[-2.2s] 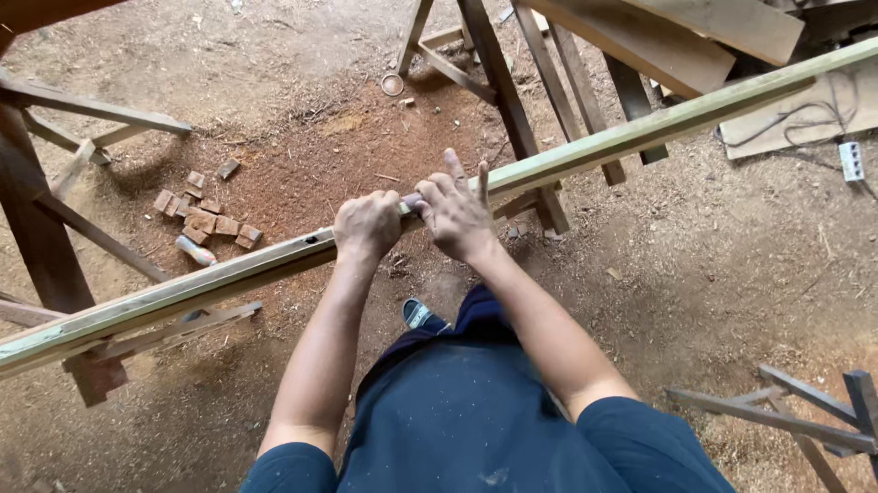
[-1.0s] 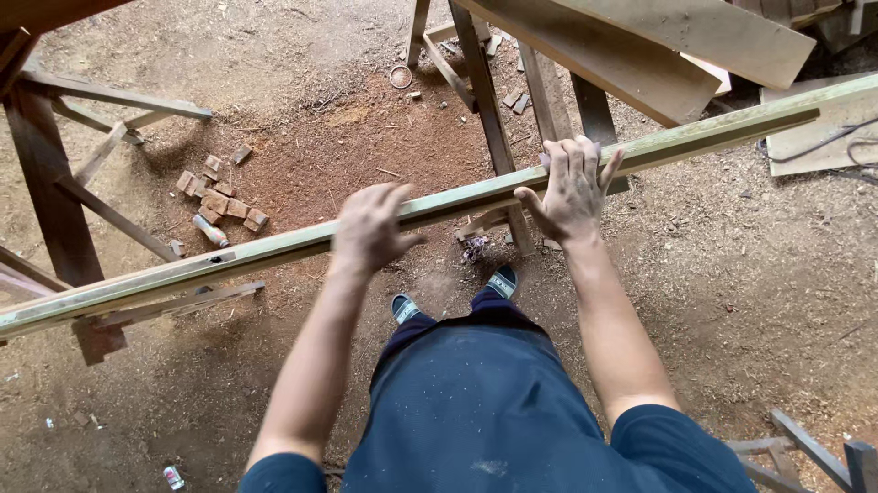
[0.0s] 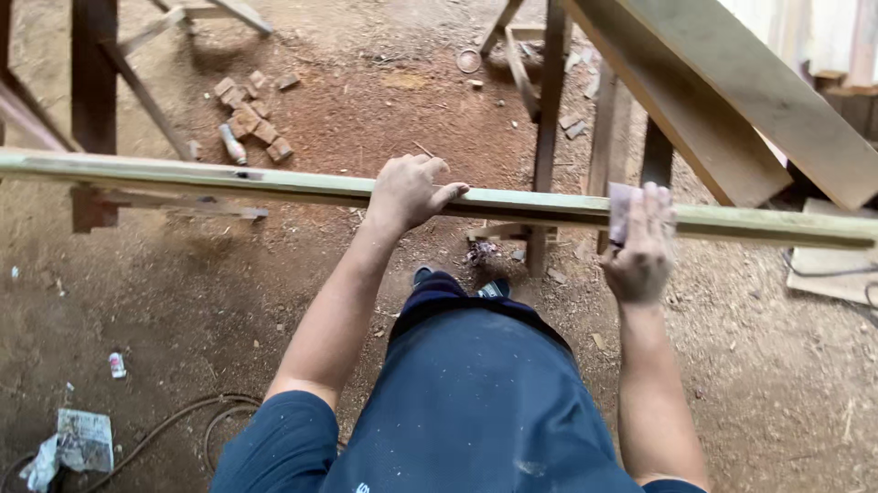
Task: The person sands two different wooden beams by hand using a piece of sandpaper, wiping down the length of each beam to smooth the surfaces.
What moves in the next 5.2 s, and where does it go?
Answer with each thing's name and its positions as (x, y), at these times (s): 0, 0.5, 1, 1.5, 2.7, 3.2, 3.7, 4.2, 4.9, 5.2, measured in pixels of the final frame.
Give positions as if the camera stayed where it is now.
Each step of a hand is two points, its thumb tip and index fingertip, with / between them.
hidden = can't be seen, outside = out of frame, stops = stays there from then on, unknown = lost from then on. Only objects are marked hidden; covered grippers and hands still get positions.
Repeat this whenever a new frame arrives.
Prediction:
long pale wooden beam: (469, 201) (442, 191) (432, 187) (426, 186) (425, 193) (426, 194) (429, 195) (431, 192) (434, 193) (438, 197)
folded piece of sandpaper: (627, 210) (476, 195) (468, 182) (452, 184) (506, 186) (553, 191) (534, 188) (517, 185) (476, 180) (511, 191)
left hand: (467, 185)/(447, 178) (438, 176)/(434, 184) (410, 173)/(409, 181) (406, 171)/(405, 183) (415, 187)/(401, 190) (419, 187)/(403, 190) (416, 185)/(402, 189) (411, 179)/(404, 186) (412, 179)/(399, 185) (410, 180)/(403, 192)
right hand: (627, 213)/(638, 191) (499, 209)/(490, 174) (482, 202)/(472, 167) (460, 208)/(456, 172) (495, 205)/(497, 175) (551, 220)/(557, 188) (519, 207)/(523, 181) (513, 207)/(507, 179) (487, 199)/(477, 175) (505, 212)/(499, 184)

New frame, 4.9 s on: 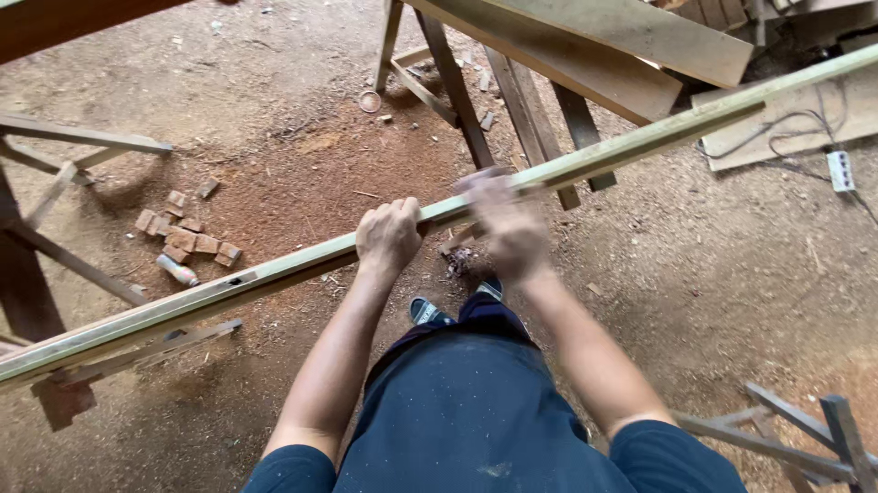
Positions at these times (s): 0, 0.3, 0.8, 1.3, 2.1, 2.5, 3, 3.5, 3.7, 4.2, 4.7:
long pale wooden beam: (443, 214) (449, 215) (449, 213) (447, 213) (447, 217) (451, 216) (465, 217) (481, 215) (482, 216) (488, 214) (499, 218)
folded piece of sandpaper: (481, 185) (514, 182) (496, 181) (495, 182) (577, 158) (577, 154) (620, 151) (649, 141) (637, 142) (678, 138) (700, 138)
left hand: (419, 209)/(408, 219) (418, 210)/(414, 224) (425, 213)/(413, 220) (419, 210)/(415, 221) (423, 210)/(419, 220) (440, 215)/(416, 225) (450, 229)/(422, 225) (464, 240)/(428, 229) (469, 244)/(434, 220) (487, 240)/(438, 229) (573, 194)/(572, 188)
right hand: (499, 197)/(480, 181) (517, 203)/(501, 181) (507, 204)/(487, 180) (498, 205)/(482, 184) (561, 184)/(547, 157) (588, 179)/(565, 151) (627, 177)/(610, 152) (646, 170)/(638, 141) (632, 170)/(618, 146) (668, 172)/(655, 149) (700, 143)/(700, 123)

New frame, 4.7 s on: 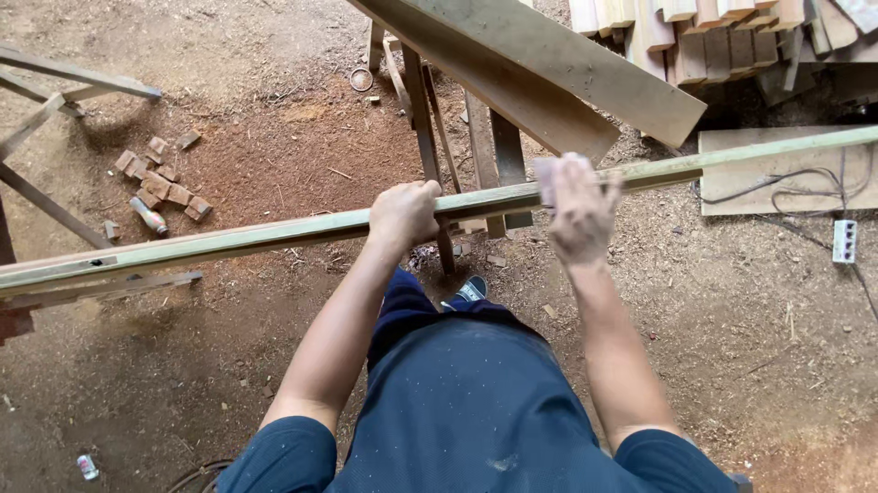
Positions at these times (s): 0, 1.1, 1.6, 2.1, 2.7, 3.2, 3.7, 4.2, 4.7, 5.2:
long pale wooden beam: (343, 226) (323, 223) (311, 217) (307, 221) (312, 221) (318, 221) (311, 225) (312, 222) stops
folded piece of sandpaper: (553, 178) (508, 188) (497, 181) (488, 190) (508, 180) (527, 181) (481, 188) (417, 193) (411, 199) (424, 184)
left hand: (428, 214)/(431, 207) (372, 196)/(368, 209) (361, 193)/(364, 204) (358, 191)/(364, 202) (355, 188)/(358, 205) (360, 189)/(364, 209) (353, 189)/(358, 210) (362, 190)/(361, 209) (365, 191)/(360, 208) (360, 190)/(362, 202)
right hand: (549, 183)/(557, 162) (495, 201)/(490, 187) (483, 195)/(477, 179) (482, 201)/(471, 185) (493, 198)/(483, 181) (516, 193)/(516, 177) (488, 200)/(475, 186) (421, 215)/(413, 199) (418, 225)/(408, 206) (428, 205)/(419, 188)

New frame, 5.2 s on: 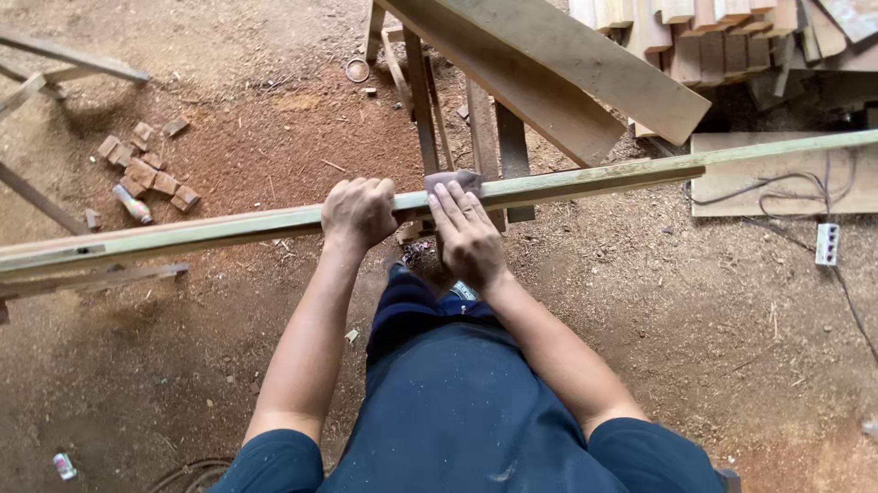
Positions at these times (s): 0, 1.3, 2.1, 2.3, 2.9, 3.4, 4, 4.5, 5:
long pale wooden beam: (336, 218) (352, 224) (336, 227) (328, 225) (320, 222) (314, 221) (347, 225) (339, 228) (319, 226)
folded piece of sandpaper: (453, 185) (575, 173) (596, 171) (529, 178) (507, 189) (530, 190) (501, 203) (547, 199) (547, 197)
left hand: (384, 190)/(385, 202) (389, 204)/(384, 211) (387, 202)/(381, 212) (403, 224)/(383, 213) (448, 221)/(435, 198) (447, 224)/(431, 197) (458, 225)/(447, 197) (448, 217)/(440, 205) (440, 207)/(429, 208)
right hand: (457, 206)/(447, 189) (546, 198)/(544, 172) (574, 187)/(576, 174) (519, 199)/(519, 189) (502, 202)/(517, 166) (510, 206)/(545, 177) (493, 204)/(511, 184) (548, 187)/(553, 181) (534, 182)/(532, 185)

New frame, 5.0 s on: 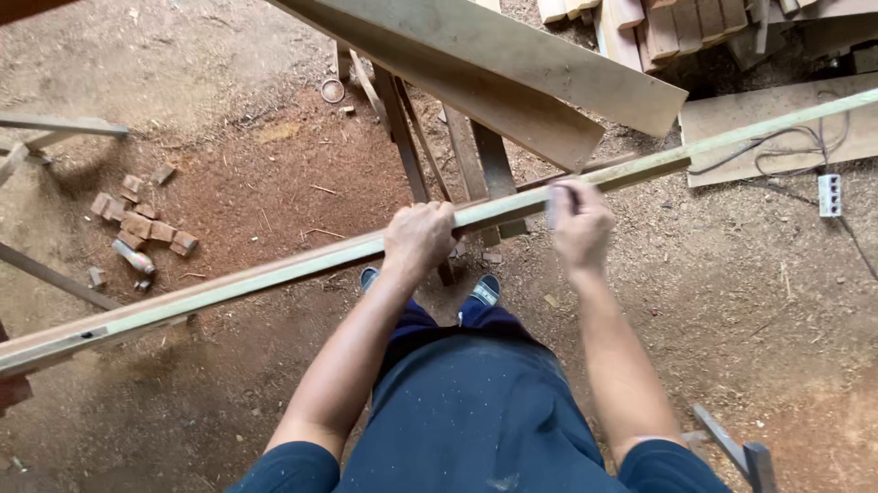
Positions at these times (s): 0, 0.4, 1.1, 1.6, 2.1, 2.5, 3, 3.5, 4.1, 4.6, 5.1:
long pale wooden beam: (336, 256) (332, 256) (355, 251) (353, 251) (345, 258) (341, 254) (348, 260) (337, 250) (330, 258) (329, 251) (332, 250)
folded piece of sandpaper: (558, 204) (550, 211) (511, 202) (501, 201) (498, 206) (595, 188) (612, 186) (617, 171) (573, 177) (581, 172) (579, 170)
left hand: (452, 224)/(441, 225) (444, 221)/(439, 228) (443, 212)/(441, 223) (441, 212)/(439, 220) (439, 211)/(434, 221) (435, 212)/(436, 222) (440, 215)/(434, 224) (428, 199)/(431, 213) (439, 207)/(432, 218) (433, 200)/(431, 216) (442, 203)/(429, 215)
right hand: (544, 190)/(541, 194) (540, 196)/(536, 203) (512, 200)/(509, 203) (502, 198)/(500, 204) (509, 196)/(505, 204) (590, 175)/(586, 180) (605, 164)/(600, 173) (615, 153)/(613, 159) (561, 165)/(561, 172) (571, 163)/(568, 169) (572, 156)/(569, 165)

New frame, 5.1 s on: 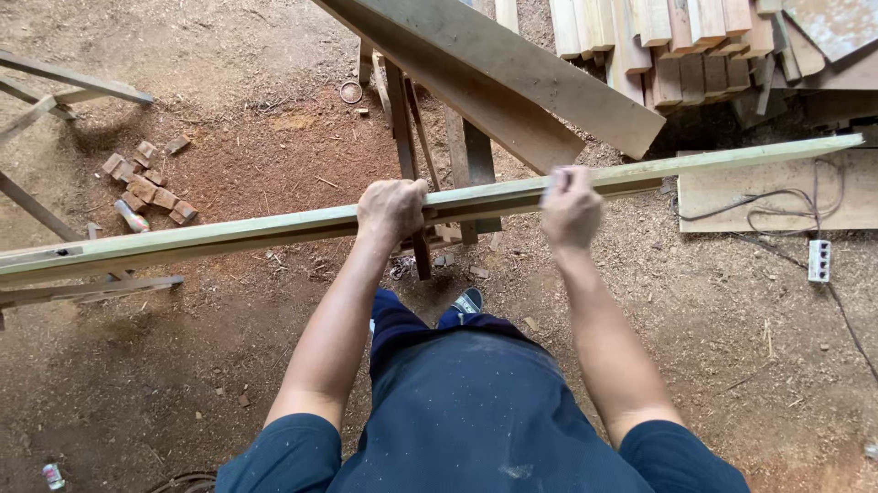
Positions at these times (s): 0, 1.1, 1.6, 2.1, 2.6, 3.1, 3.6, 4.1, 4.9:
long pale wooden beam: (311, 226) (320, 231) (304, 231) (285, 234) (275, 236) (278, 236) (277, 235) (272, 235) (285, 236)
folded piece of sandpaper: (558, 182) (564, 187) (559, 188) (517, 199) (466, 201) (412, 209) (390, 206) (387, 208) (494, 192)
left hand: (425, 198)/(411, 208) (425, 206)/(414, 213) (420, 205)/(407, 212) (396, 227)/(390, 194) (361, 212)/(357, 216) (367, 209)/(356, 218) (368, 208)/(359, 213) (363, 208)/(355, 216) (363, 211)/(352, 219)
right hand: (552, 167)/(550, 177) (558, 171)/(554, 180) (558, 169)/(555, 178) (512, 183)/(513, 190) (465, 191)/(471, 197) (420, 196)/(424, 204) (396, 197)/(406, 204) (395, 199)/(404, 205) (489, 177)/(495, 187)

